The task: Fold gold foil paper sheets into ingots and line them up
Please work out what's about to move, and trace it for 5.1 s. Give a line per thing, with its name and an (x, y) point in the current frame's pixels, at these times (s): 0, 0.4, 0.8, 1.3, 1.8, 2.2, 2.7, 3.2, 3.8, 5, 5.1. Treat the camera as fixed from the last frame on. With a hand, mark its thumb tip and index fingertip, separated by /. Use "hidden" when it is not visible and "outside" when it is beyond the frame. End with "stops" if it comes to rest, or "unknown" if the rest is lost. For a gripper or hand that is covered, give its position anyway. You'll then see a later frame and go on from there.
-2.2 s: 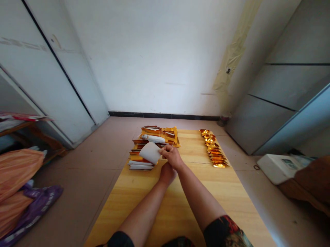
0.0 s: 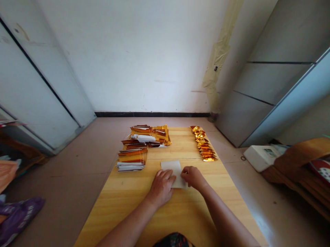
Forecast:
gold foil paper sheet with white back: (173, 173) (173, 174) (172, 169) (169, 167) (170, 168) (170, 168) (170, 167) (170, 167) (171, 172) (173, 179) (174, 180)
left hand: (171, 187)/(177, 179) (170, 186)/(175, 181) (169, 172)/(169, 178) (164, 170)/(163, 155) (165, 174)/(169, 173) (165, 175)/(169, 173) (166, 174)/(169, 170) (166, 174)/(168, 169) (169, 179)/(168, 176) (169, 185)/(174, 180) (169, 186)/(173, 179)
right hand: (183, 175)/(182, 178) (172, 161)/(171, 158) (184, 163)/(177, 163) (179, 165)/(178, 167) (178, 163)/(176, 165) (178, 163)/(176, 164) (178, 163)/(177, 164) (180, 163)/(177, 163) (179, 168)/(177, 169) (178, 173)/(178, 177) (179, 174)/(178, 177)

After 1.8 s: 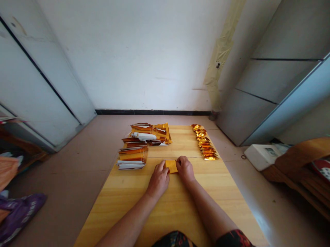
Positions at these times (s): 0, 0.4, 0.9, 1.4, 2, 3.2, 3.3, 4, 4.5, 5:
gold foil paper sheet with white back: (171, 166) (171, 166) (171, 165) (171, 165) (171, 171) (174, 178) (174, 178) (175, 177) (176, 177) (173, 178)
left hand: (166, 173)/(170, 171) (166, 173)/(170, 171) (167, 173)/(170, 169) (167, 172)/(169, 167) (170, 177)/(169, 174) (170, 184)/(174, 178) stops
right hand: (179, 162)/(177, 164) (178, 161)/(177, 163) (179, 161)/(178, 162) (181, 162)/(177, 162) (179, 166)/(178, 167) (179, 172)/(179, 175) (179, 172)/(179, 175) (175, 183)/(177, 169) (185, 183)/(183, 168) (180, 181)/(176, 177)

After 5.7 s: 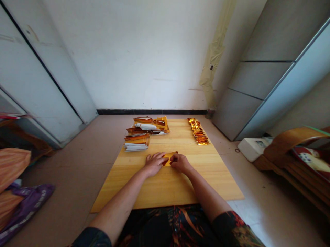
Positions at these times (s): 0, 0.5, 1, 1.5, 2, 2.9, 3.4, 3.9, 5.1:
left hand: (162, 163)/(169, 159) (162, 164)/(169, 159) (165, 166)/(168, 156) (166, 167)/(168, 157) (165, 165)/(167, 162) (162, 156)/(163, 154) (163, 155)/(163, 150) (162, 155)/(164, 152) (164, 160)/(168, 160)
right hand: (174, 164)/(170, 162) (170, 163)/(170, 162) (174, 167)/(173, 164) (175, 163)/(175, 165) (175, 161)/(176, 163) (175, 153)/(176, 154) (176, 152)/(176, 153) (177, 152)/(177, 153) (176, 156)/(172, 158)

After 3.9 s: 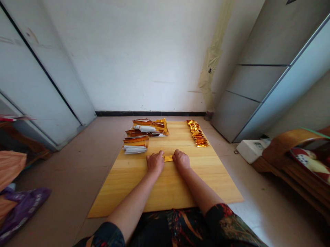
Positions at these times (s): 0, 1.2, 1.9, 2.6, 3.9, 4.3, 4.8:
left hand: (161, 157)/(163, 154) (164, 162)/(167, 162) (164, 163)/(167, 162) (162, 163)/(167, 163) (159, 160)/(162, 154) (163, 162)/(163, 156) (162, 162)/(164, 156)
right hand: (176, 154)/(176, 155) (175, 158)/(172, 160) (175, 159)/(172, 155) (180, 157)/(177, 153) (170, 159)/(169, 156) (175, 157)/(173, 152) (176, 160)/(172, 156)

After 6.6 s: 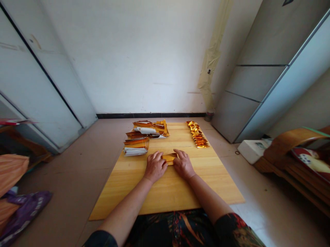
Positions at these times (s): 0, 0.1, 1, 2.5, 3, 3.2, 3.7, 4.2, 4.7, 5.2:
right hand: (175, 162)/(174, 164) (174, 163)/(173, 165) (175, 160)/(176, 161) (178, 159)/(179, 160) (178, 158)/(178, 160) (178, 159)/(178, 160) (178, 159)/(179, 160) (174, 160)/(173, 162) stops

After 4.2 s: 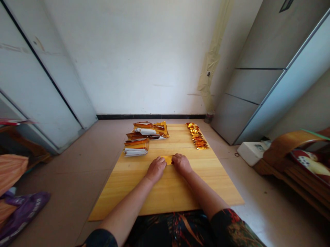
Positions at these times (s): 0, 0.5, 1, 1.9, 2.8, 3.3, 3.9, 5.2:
left hand: (165, 165)/(166, 168) (164, 168)/(167, 167) (163, 168)/(167, 167) (165, 164)/(165, 167) (158, 164)/(162, 162) stops
right hand: (174, 161)/(173, 163) (170, 163)/(173, 161) (175, 164)/(175, 161) (172, 162)/(169, 161) (170, 163)/(169, 162) (163, 165)/(168, 160) (171, 165)/(169, 162) (177, 158)/(174, 157)

